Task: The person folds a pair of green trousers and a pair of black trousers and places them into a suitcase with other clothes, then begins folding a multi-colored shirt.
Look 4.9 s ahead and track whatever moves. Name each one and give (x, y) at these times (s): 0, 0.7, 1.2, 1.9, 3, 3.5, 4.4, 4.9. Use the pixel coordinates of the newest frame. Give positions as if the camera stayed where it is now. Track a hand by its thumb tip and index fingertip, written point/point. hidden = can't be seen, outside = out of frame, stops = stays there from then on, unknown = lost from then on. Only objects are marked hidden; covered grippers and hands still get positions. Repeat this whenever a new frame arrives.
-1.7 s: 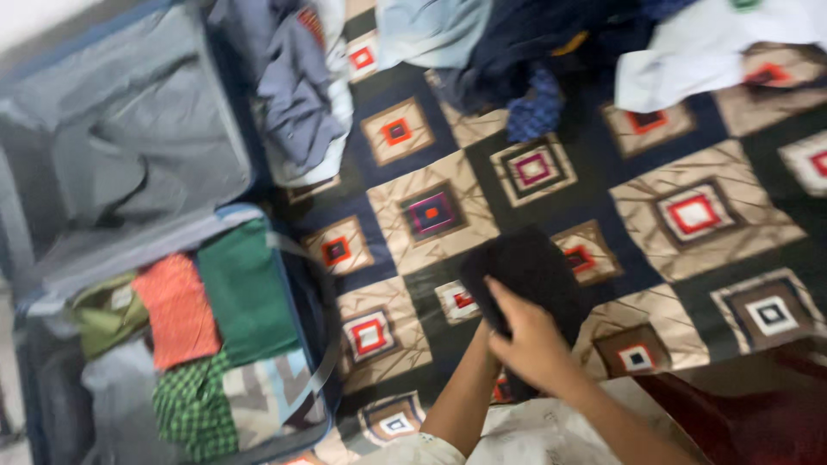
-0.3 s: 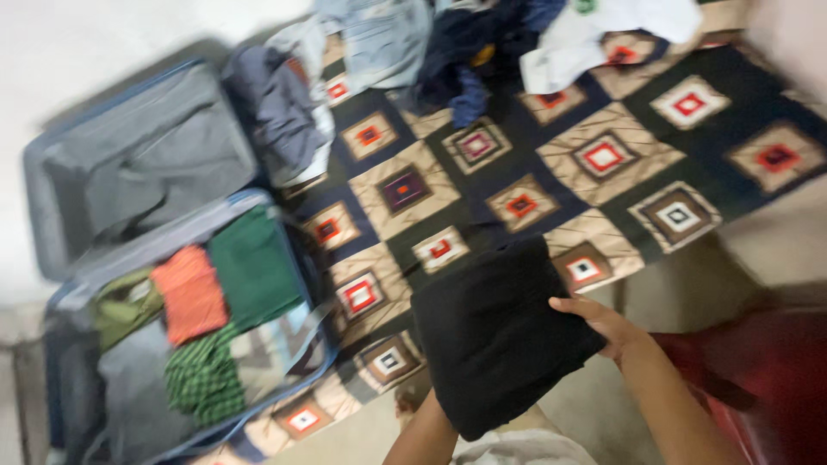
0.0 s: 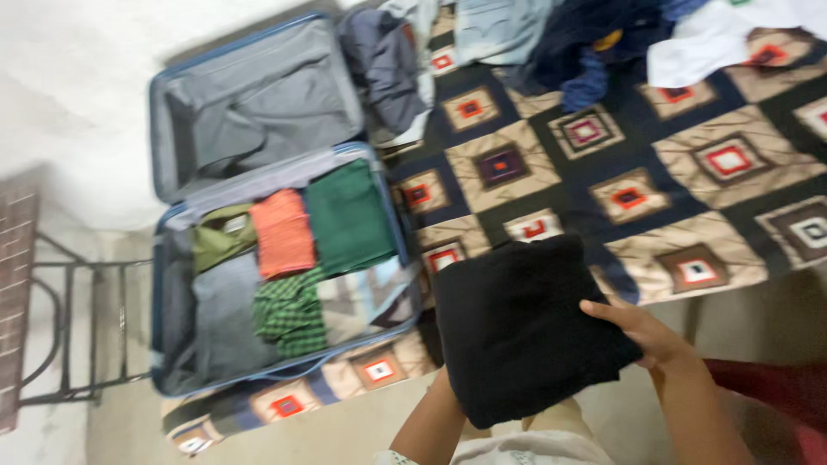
folded black trousers: (527, 331) (416, 302) (341, 256) (309, 282) (271, 243) (270, 240) (261, 237) (263, 236)
left hand: (491, 288)/(510, 289) (341, 313)/(367, 321) (298, 302)/(306, 273) (275, 308)/(281, 293) (231, 271)/(226, 252) (242, 264)/(226, 255) (231, 252)/(224, 234) (232, 249)/(221, 230)
right hand: (588, 306)/(566, 301) (448, 295)/(445, 279) (377, 249)/(380, 232) (339, 284)/(346, 275) (308, 245)/(314, 234) (299, 242)/(303, 230) (287, 236)/(293, 231) (293, 236)/(298, 230)

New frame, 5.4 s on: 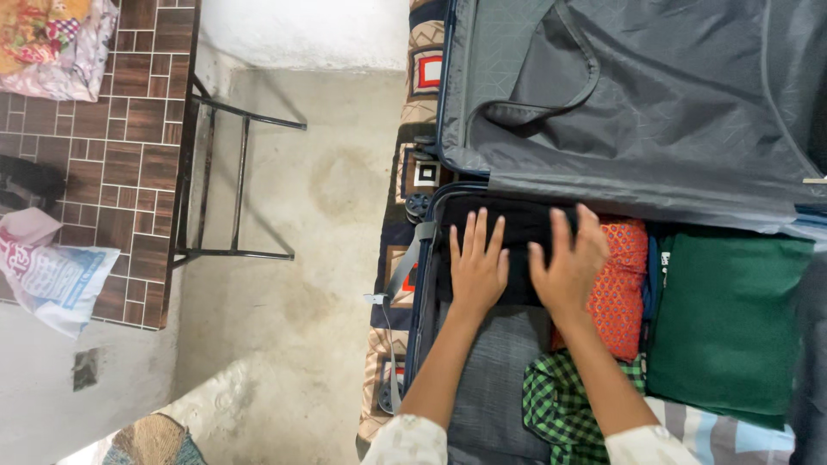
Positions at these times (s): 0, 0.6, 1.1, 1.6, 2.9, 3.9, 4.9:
folded black trousers: (512, 248) (555, 111) stops
left hand: (502, 252)/(494, 217) (510, 257)/(497, 211) (511, 275)/(494, 237) (503, 291)/(476, 257) outside/(444, 452) outside outside
right hand: (535, 247)/(562, 213) (510, 251)/(538, 212) (515, 277)/(530, 239) (555, 259)/(592, 234) outside outside outside

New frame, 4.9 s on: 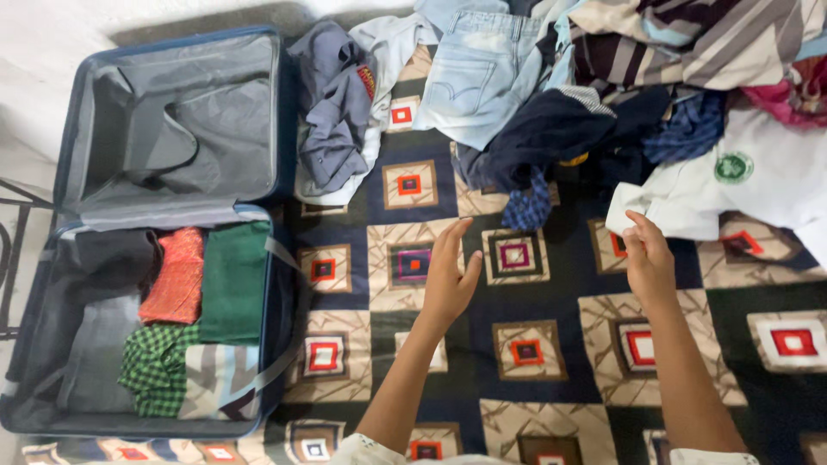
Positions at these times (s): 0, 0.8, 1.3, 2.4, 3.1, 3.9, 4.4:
navy, yellow and striped shirt: (549, 136) (572, 155) (476, 195) (523, 339) (406, 374) (451, 306) (413, 143)
left hand: (478, 254)/(469, 218) (529, 165)/(530, 149) (449, 136)/(462, 131) (366, 412)/(366, 331) (319, 353)/(353, 352) (211, 222)/(238, 218) (167, 119)/(180, 105)
right hand: (629, 231)/(628, 214) (640, 137)/(642, 127) (605, 187)/(608, 147) (473, 308)/(448, 278) (448, 433)/(473, 355) (636, 255)/(636, 255) unknown

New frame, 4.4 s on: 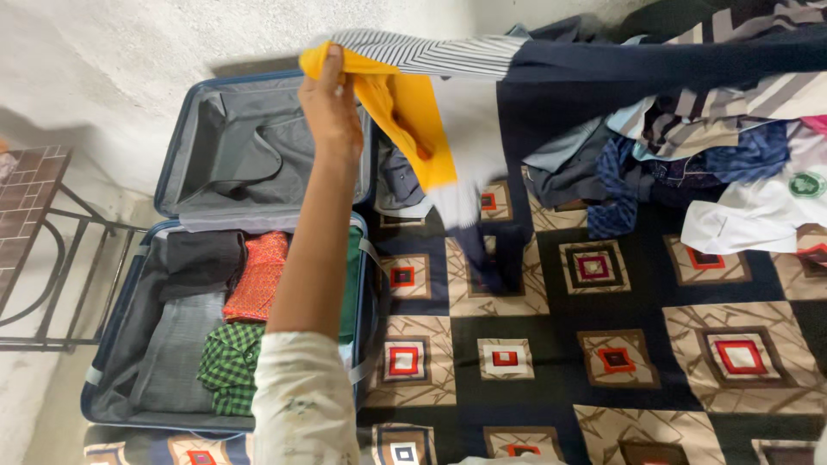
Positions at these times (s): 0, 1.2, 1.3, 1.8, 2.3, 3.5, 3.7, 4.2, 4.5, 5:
navy, yellow and striped shirt: (530, 97) (537, 276) (533, 275) (554, 310) (546, 298) (535, 289) (541, 289) (547, 304) (546, 330) (546, 330)
left hand: (333, 59)/(339, 51) (400, 355)/(393, 361) (399, 359)/(393, 359) (397, 420)/(396, 412) (435, 276)/(433, 269) (436, 194)/(440, 193) (424, 207)/(415, 192) (408, 230)/(400, 221) (420, 267)/(408, 264) (430, 320)/(409, 299)

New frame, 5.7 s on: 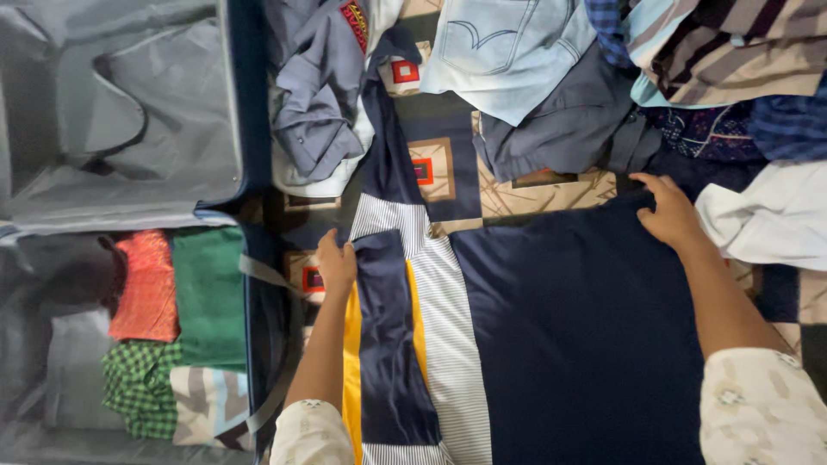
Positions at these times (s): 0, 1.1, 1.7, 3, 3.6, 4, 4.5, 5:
navy, yellow and striped shirt: (530, 342) (528, 337) (516, 354) (503, 350) (500, 351) (503, 348) (504, 362) (511, 342)
left hand: (350, 238)/(334, 225) (323, 280)/(317, 284) (302, 316)/(292, 311) (301, 450)/(295, 452) (342, 457)/(321, 451) (340, 450)/(327, 450) outside/(304, 451) (319, 411)/(315, 387)
right hand: (650, 207)/(637, 177) (663, 234)/(683, 212) (671, 292)/(690, 271) outside outside outside outside (749, 440)/(744, 424)

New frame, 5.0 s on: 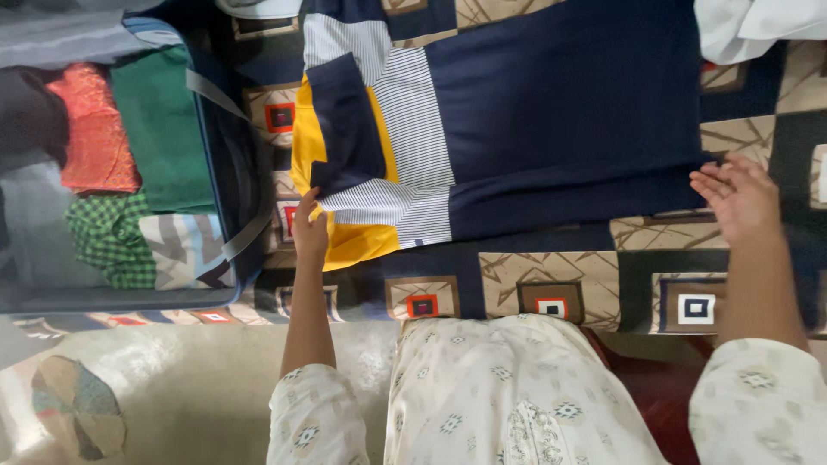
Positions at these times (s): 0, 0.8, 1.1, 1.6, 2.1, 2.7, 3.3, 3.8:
navy, yellow and striped shirt: (504, 129) (490, 141) (492, 143) (496, 148) (493, 204) (491, 193) (479, 208) (479, 208)
left hand: (322, 217)/(315, 194) (332, 246)/(326, 243) (340, 253)/(317, 228) (322, 264)/(310, 238) (331, 313)/(317, 291) (463, 245)/(462, 233) (454, 250)/(443, 243) (378, 289)/(372, 273)
right hand: (728, 168)/(724, 161) (692, 208)/(699, 203) (671, 216)/(712, 203) (687, 209)/(690, 202) (677, 282)/(686, 274) (663, 213)/(665, 209) (617, 254)/(641, 229) (503, 275)/(503, 261)

